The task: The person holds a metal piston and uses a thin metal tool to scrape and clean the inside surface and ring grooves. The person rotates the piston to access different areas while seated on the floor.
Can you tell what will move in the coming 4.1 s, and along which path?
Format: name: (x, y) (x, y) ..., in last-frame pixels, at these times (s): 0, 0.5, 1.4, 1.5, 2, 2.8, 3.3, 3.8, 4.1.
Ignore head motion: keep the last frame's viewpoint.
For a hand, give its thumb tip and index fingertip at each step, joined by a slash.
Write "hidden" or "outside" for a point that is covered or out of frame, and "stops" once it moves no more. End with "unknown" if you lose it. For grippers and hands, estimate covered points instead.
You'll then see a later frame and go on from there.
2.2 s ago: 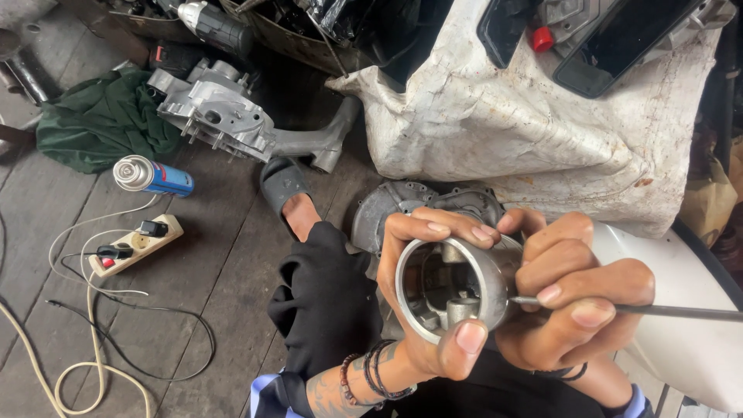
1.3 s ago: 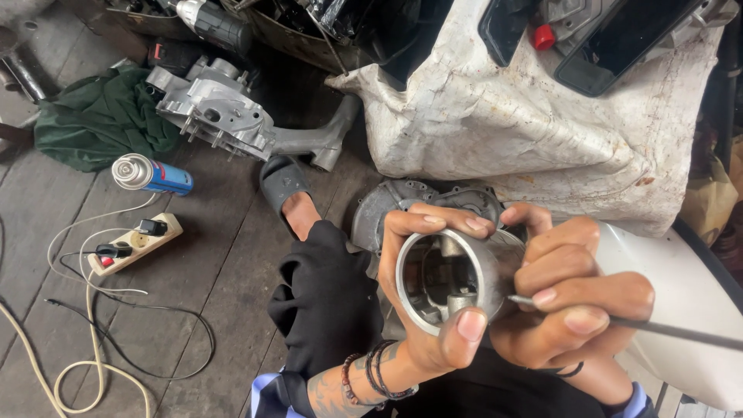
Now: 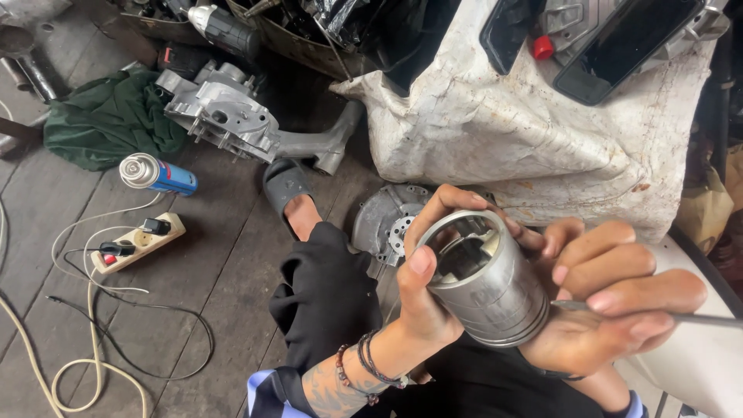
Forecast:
silver metal piston: (483, 279) (479, 270) (462, 273) (462, 274) (462, 273) (465, 281) stops
thin metal scraper rod: (673, 317) (642, 339) (631, 327) (631, 322) (628, 315) (635, 280) (643, 335) (633, 340) (640, 321)
left hand: (427, 255)/(481, 213) (411, 232)/(497, 202) (441, 270)/(483, 212) (441, 274)/(483, 214) (437, 267)/(474, 211) (453, 291)/(484, 232) (434, 293)/(495, 241) (433, 288)/(491, 240) (436, 284)/(490, 232)
right hand: (657, 321)/(621, 296) (611, 336)/(573, 305) (568, 298)/(548, 291) (579, 301)/(552, 288) (559, 294)/(542, 286) (559, 257)/(539, 261) (601, 324)/(579, 304) (576, 331)/(549, 314) (587, 302)/(560, 290)

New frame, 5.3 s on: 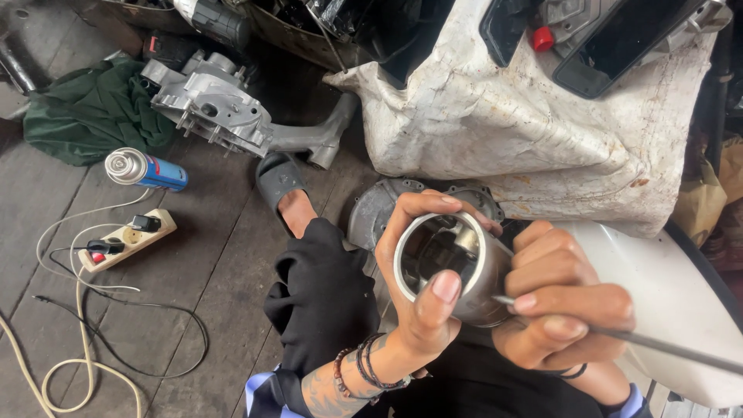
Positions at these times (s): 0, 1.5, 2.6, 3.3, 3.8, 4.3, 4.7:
silver metal piston: (453, 267) (451, 266) (457, 264) (474, 266) (492, 282) (529, 400) outside
thin metal scraper rod: (627, 337) (620, 344) (630, 326) (660, 240) (699, 345) outside outside
left hand: (454, 281)/(457, 210) (453, 278)/(451, 209) (460, 277)/(456, 206) (436, 246)/(470, 193) (457, 268)/(487, 206) outside/(526, 321) outside/(492, 405)
right hand: (551, 319)/(549, 299) (538, 314)/(536, 299) (558, 299)/(533, 289) (624, 236)/(589, 245) (647, 336)/(605, 338) outside outside

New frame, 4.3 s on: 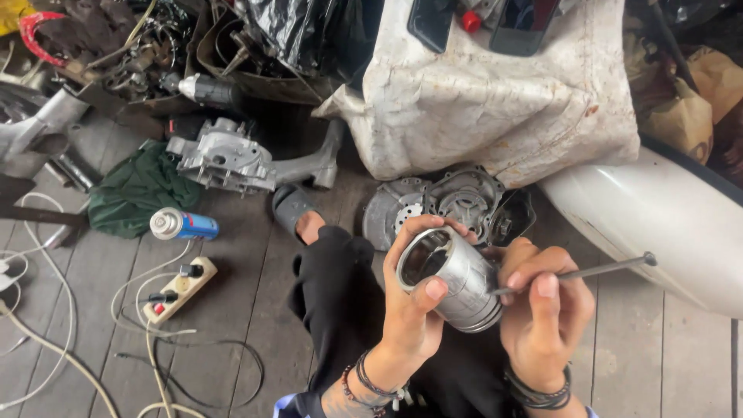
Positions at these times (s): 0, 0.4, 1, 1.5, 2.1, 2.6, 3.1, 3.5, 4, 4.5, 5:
silver metal piston: (450, 279) (444, 363) (425, 361) (414, 356) (410, 356) (408, 357) (411, 356) (410, 360) (416, 351) (421, 357) (413, 359)
thin metal scraper rod: (575, 274) (575, 411) (543, 415) outside (529, 416) (529, 412) (534, 400) (533, 407) outside outside outside
left hand: (444, 289)/(443, 225) (447, 401)/(434, 299) (439, 382)/(423, 308) (422, 371)/(406, 308) (425, 372)/(401, 310) (422, 377)/(401, 314) (429, 373)/(406, 312) (427, 379)/(406, 316) (440, 367)/(407, 312) (436, 383)/(400, 316) (430, 380)/(389, 328)
right hand: (541, 276)/(517, 290) (541, 399)/(511, 379) (509, 400)/(488, 378) (492, 406)/(473, 381) (494, 394)/(475, 377) (495, 391)/(476, 374) (497, 378)/(481, 366) (496, 388)/(476, 373) (494, 398)/(478, 378) (484, 404)/(468, 384) (463, 388)/(446, 392)

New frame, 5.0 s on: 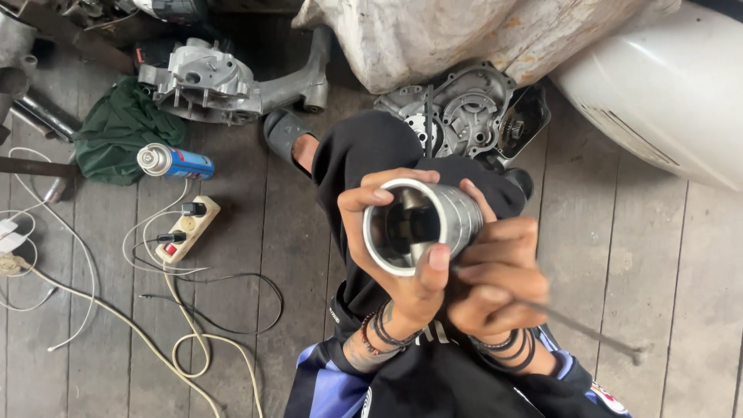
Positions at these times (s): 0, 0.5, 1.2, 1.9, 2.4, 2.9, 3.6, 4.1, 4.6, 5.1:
thin metal scraper rod: (548, 312) (561, 277) (559, 291) (560, 292) (551, 301) (554, 291) (552, 286) (549, 288) (561, 259) (564, 253)
left hand: (443, 246)/(390, 195) (455, 247)/(395, 184) (459, 241)/(403, 175) (456, 246)/(399, 179) (450, 245)/(394, 181) (447, 246)/(394, 183) (449, 237)/(394, 176) (440, 243)/(391, 181) (441, 247)/(397, 179) (441, 252)/(399, 184)
right hand: (487, 262)/(466, 272) (529, 264)/(506, 252) (511, 263)/(497, 256) (519, 270)/(500, 256) (504, 272)/(490, 263) (512, 267)/(490, 256) (505, 266)/(481, 257) (505, 270)/(479, 258) (514, 242)/(492, 239) (514, 241)/(492, 240)

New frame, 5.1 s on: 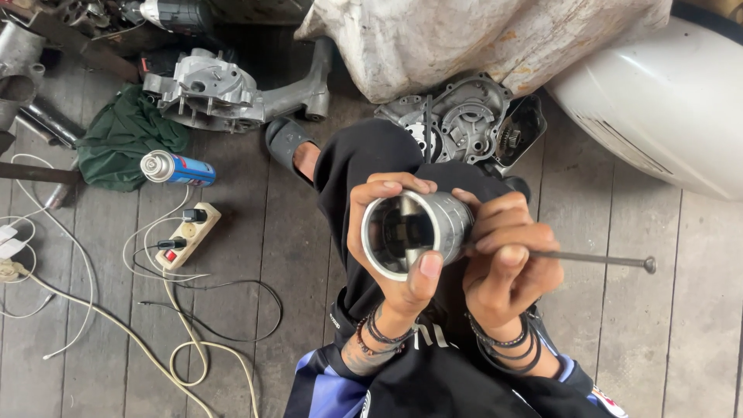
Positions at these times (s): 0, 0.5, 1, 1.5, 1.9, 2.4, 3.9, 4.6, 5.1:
silver metal piston: (416, 235) (416, 241) (417, 242) (418, 246) (416, 246) (411, 230) (586, 223) (565, 259) (557, 253)
thin metal scraper rod: (560, 255) (559, 241) (561, 233) (560, 238) (556, 237) (577, 252) (641, 200) (621, 227) (632, 223)
left hand: (439, 254)/(399, 188) (441, 264)/(403, 199) (446, 269)/(404, 203) (445, 275)/(404, 209) (452, 275)/(407, 211) (357, 246)/(381, 151) (576, 273)/(575, 192) (588, 297)/(593, 298) (566, 278)/(591, 308)
right hand: (511, 243)/(489, 243) (512, 234)/(488, 237) (517, 230)/(491, 233) (518, 235)/(490, 240) (523, 231)/(483, 245) (568, 246)/(520, 248) (636, 276)/(604, 150) (652, 293)/(565, 177) (660, 288)/(571, 178)

